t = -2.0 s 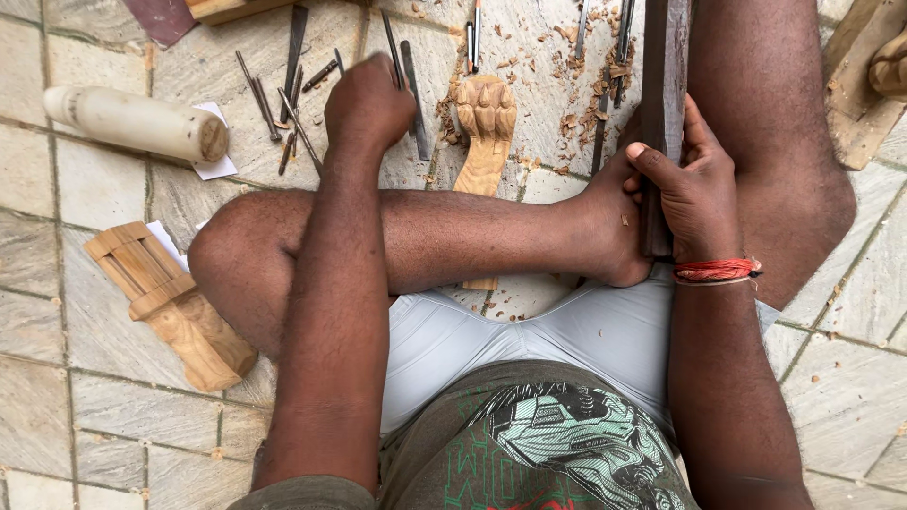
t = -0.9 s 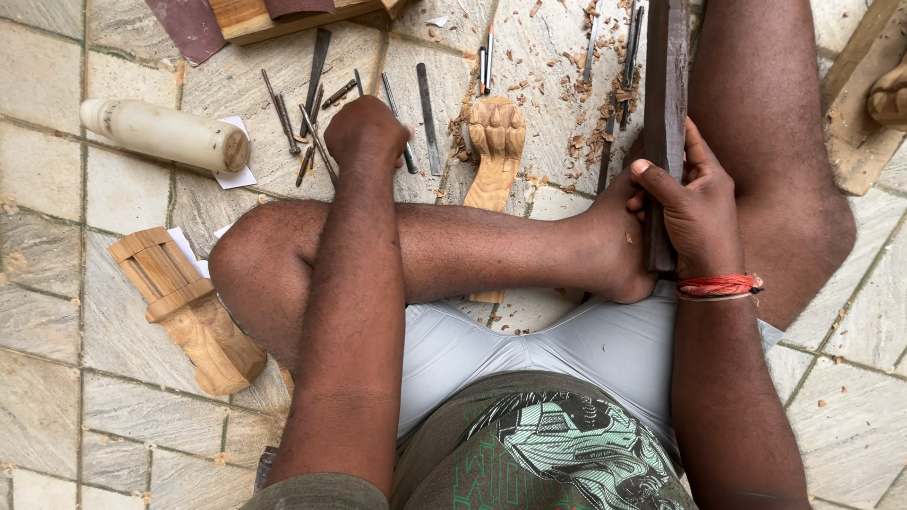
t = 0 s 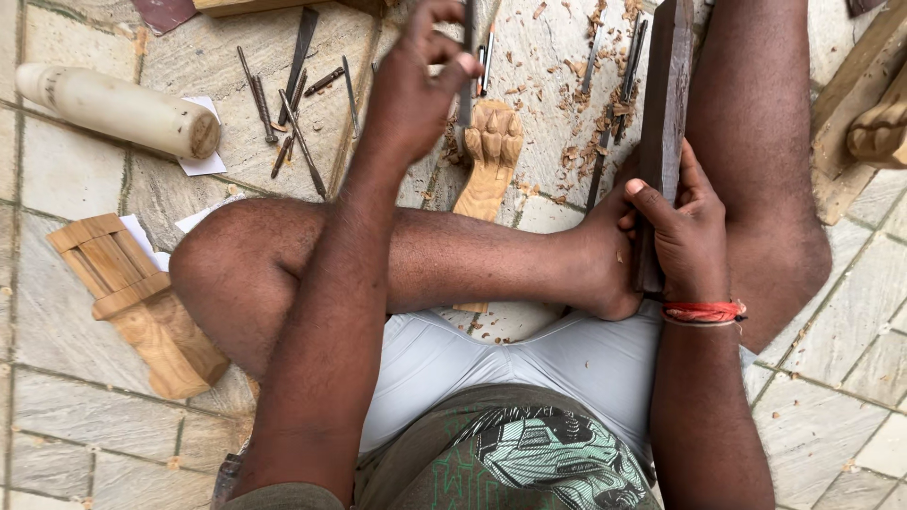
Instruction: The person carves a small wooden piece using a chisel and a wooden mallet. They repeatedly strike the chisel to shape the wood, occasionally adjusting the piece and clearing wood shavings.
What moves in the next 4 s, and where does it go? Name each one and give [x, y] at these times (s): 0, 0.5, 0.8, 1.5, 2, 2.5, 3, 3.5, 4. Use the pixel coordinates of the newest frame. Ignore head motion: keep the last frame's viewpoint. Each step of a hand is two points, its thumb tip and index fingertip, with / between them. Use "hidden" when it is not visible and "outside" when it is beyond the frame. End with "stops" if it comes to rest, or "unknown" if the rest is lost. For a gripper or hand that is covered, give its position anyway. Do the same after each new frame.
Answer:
dark wooden stick mallet: [662, 139] [628, 62] [586, 50] [549, 62] stops
flat steel chisel: [466, 64] [510, 141] [535, 186] [535, 167] [523, 162] stops
left hand: [465, 61]/[459, 30] [516, 143]/[518, 140] [527, 195]/[523, 191] [531, 224]/[520, 165] [531, 227]/[512, 170] [533, 229]/[516, 172] [523, 220]/[506, 179] [523, 225]/[514, 180] [528, 230]/[514, 174]
right hand: [632, 187]/[663, 132] [593, 107]/[660, 41] [578, 172]/[578, 153] [543, 175]/[539, 167] [518, 164]/[521, 139] [522, 170]/[525, 140] [525, 159]/[521, 134] [522, 167]/[520, 140] [526, 165]/[521, 145]

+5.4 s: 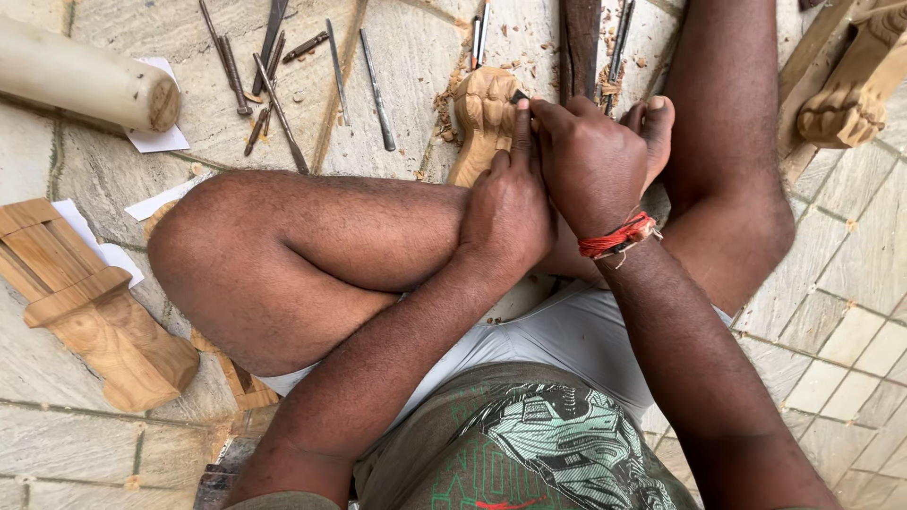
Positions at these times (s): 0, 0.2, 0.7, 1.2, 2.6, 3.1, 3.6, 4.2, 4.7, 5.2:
flat steel chisel: [534, 122] [532, 120] [536, 127] [535, 126] hidden hidden hidden hidden hidden [556, 166]
small carved wooden lion-paw leg: [473, 164] [473, 164] [473, 164] [473, 164] [473, 164] [473, 164] [473, 164] [473, 164] [509, 158] [516, 161]
left hand: [531, 197]/[519, 123] [533, 197]/[520, 117] [532, 197]/[525, 119] [537, 194]/[526, 108] [530, 176]/[517, 99] [540, 187]/[519, 94] [538, 189]/[522, 97] [536, 193]/[525, 101] [526, 205]/[516, 167] [534, 170]/[479, 183]
right hand: [542, 115]/[543, 114] [542, 111]/[544, 116] [542, 125]/[552, 125] [547, 124]/[548, 110] [546, 110]/[544, 100] [549, 114]/[552, 114] [547, 107]/[548, 105] [551, 110]/[551, 105] [573, 144]/[582, 114] [554, 184]/[557, 151]

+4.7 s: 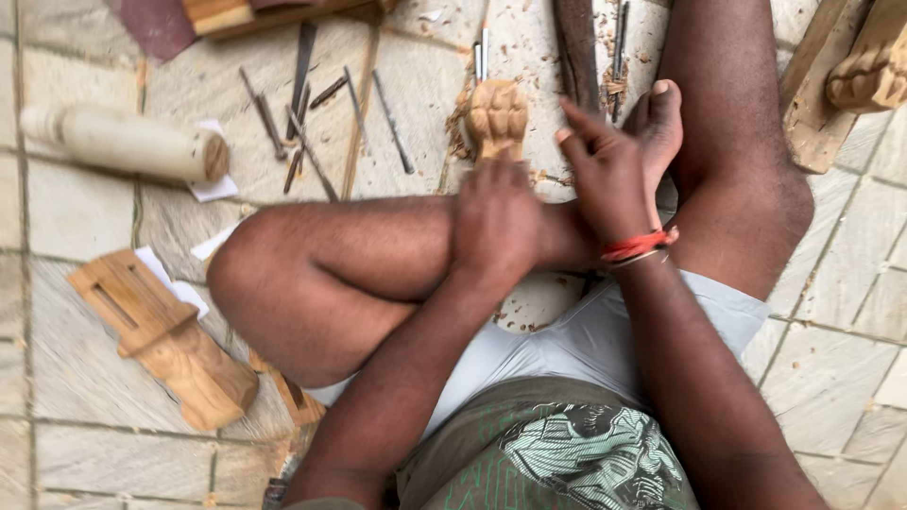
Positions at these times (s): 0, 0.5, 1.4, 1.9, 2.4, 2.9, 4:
dark wooden stick mallet: [575, 35] [575, 35] [575, 35] [575, 35] [575, 35] [575, 35] [610, 56]
flat steel chisel: hidden [546, 154] [524, 151] [528, 157] [535, 156] [573, 179] [438, 121]
small carved wooden lion-paw leg: [496, 153] [516, 150] [511, 141] [514, 145] [533, 151] [566, 154] [566, 154]
left hand: [526, 196]/[511, 162] [528, 162]/[482, 183] [512, 168]/[483, 189] [509, 177]/[482, 183] [499, 183]/[476, 176] [533, 179]/[550, 157] [463, 114]/[469, 109]
right hand: [557, 131]/[562, 102] [546, 171]/[545, 140] [531, 180]/[531, 139] [536, 184]/[532, 140] [536, 167]/[538, 136] [607, 171]/[598, 147] [611, 95]/[597, 96]

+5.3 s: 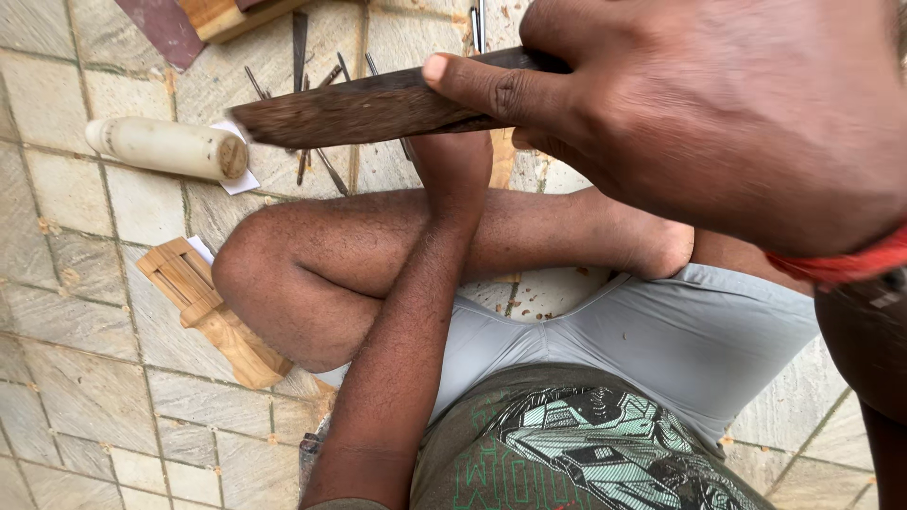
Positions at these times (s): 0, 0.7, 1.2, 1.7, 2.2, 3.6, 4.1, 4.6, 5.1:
dark wooden stick mallet: [418, 102] [477, 88] [501, 77] [552, 45] [570, 58] [632, 45] [611, 7] outside outside
flat steel chisel: hidden hidden hidden hidden hidden [379, 61] [480, 8] [492, 9] outside
left hand: [475, 92]/[458, 78] [477, 81]/[475, 67] [477, 77]/[469, 66] [448, 87]/[441, 82] [472, 91]/[457, 84] [422, 72]/[420, 41] [476, 7]/[481, 15] [482, 1]/[499, 13] [446, 22]/[442, 6]
right hand: [555, 118]/[465, 56] [560, 112]/[485, 50] [567, 120]/[504, 50] [595, 131]/[539, 35] [573, 123]/[515, 46] [642, 99]/[681, 12] [652, 69]/outside [646, 50]/outside [628, 70]/outside

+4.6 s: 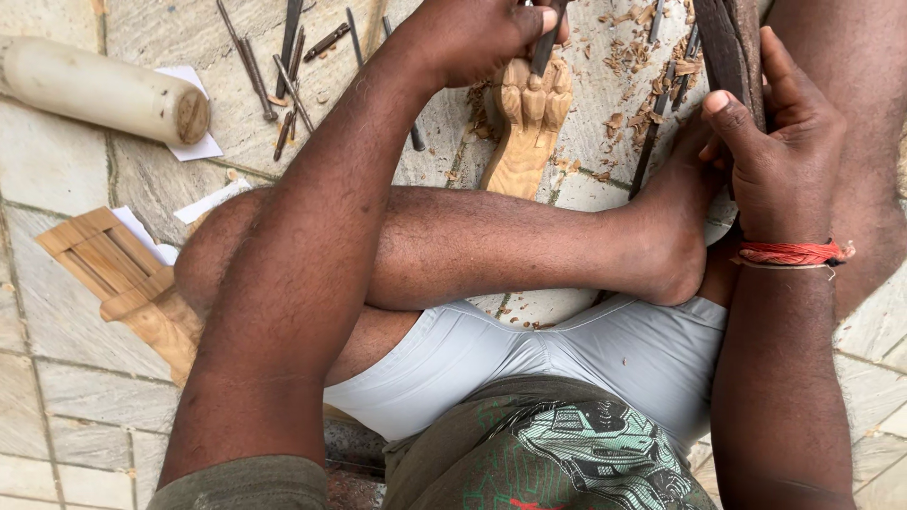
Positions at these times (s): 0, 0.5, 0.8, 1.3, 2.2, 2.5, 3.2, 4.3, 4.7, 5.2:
dark wooden stick mallet: [726, 35] [726, 32] outside hidden hidden hidden hidden hidden hidden [800, 96]
flat steel chisel: [551, 20] outside [549, 141] [668, 147] outside outside outside outside [743, 349] [607, 195]
small carved wooden lion-paw leg: [519, 164] [519, 164] [519, 164] [504, 180] [568, 73] [576, 62] [588, 53] [853, 303] stops
left hand: [545, 9]/[554, 26] [515, 23]/[506, 3] [540, 172]/[540, 152] [568, 224]/[478, 167] [553, 155]/[604, 146] [566, 143]/[616, 130] [622, 147]/[549, 115] [791, 372]/[824, 323] [732, 367]/[743, 338] [642, 207]/[633, 180]
right hand: [706, 98]/[767, 33] [663, 110]/[726, 34] [728, 97]/[774, 33] [842, 207]/[809, 168] outside outside/[898, 196] outside outside [770, 405]/[770, 374] [669, 175]/[730, 79]

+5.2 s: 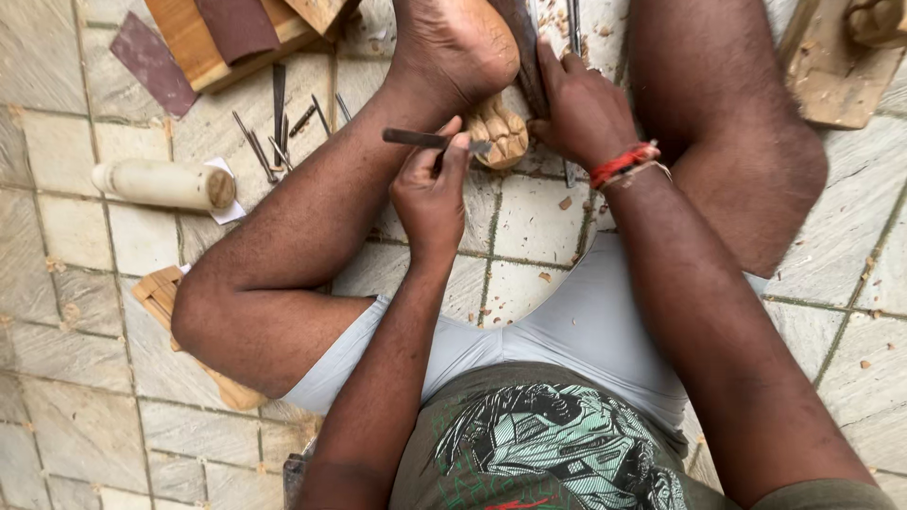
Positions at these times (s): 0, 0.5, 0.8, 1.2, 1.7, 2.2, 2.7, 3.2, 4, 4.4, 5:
dark wooden stick mallet: [522, 35] [626, 72] [581, 86] [420, 85] [471, 98] [477, 98] [490, 106] [500, 111] [548, 118] [563, 128] [547, 120]
flat steel chisel: [437, 140] [446, 147] [451, 151] hidden hidden hidden hidden hidden hidden hidden hidden
left hand: [462, 143]/[457, 127] [468, 138]/[463, 133] [471, 143]/[467, 139] [471, 153]/[462, 153] [475, 150]/[468, 156] [472, 149]/[468, 154] [478, 157]/[473, 150] [478, 160]/[467, 151] [480, 157]/[472, 139] [488, 154]/[484, 141] [468, 156]/[449, 135]
right hand: [541, 130]/[550, 45] [615, 58]/[608, 71] [591, 143]/[630, 94] [545, 161]/[526, 94] [554, 124]/[521, 87] [560, 126]/[522, 95] [555, 134]/[522, 109] [566, 140]/[524, 117] [575, 147]/[538, 125] [583, 148]/[545, 132] [578, 150]/[556, 118]

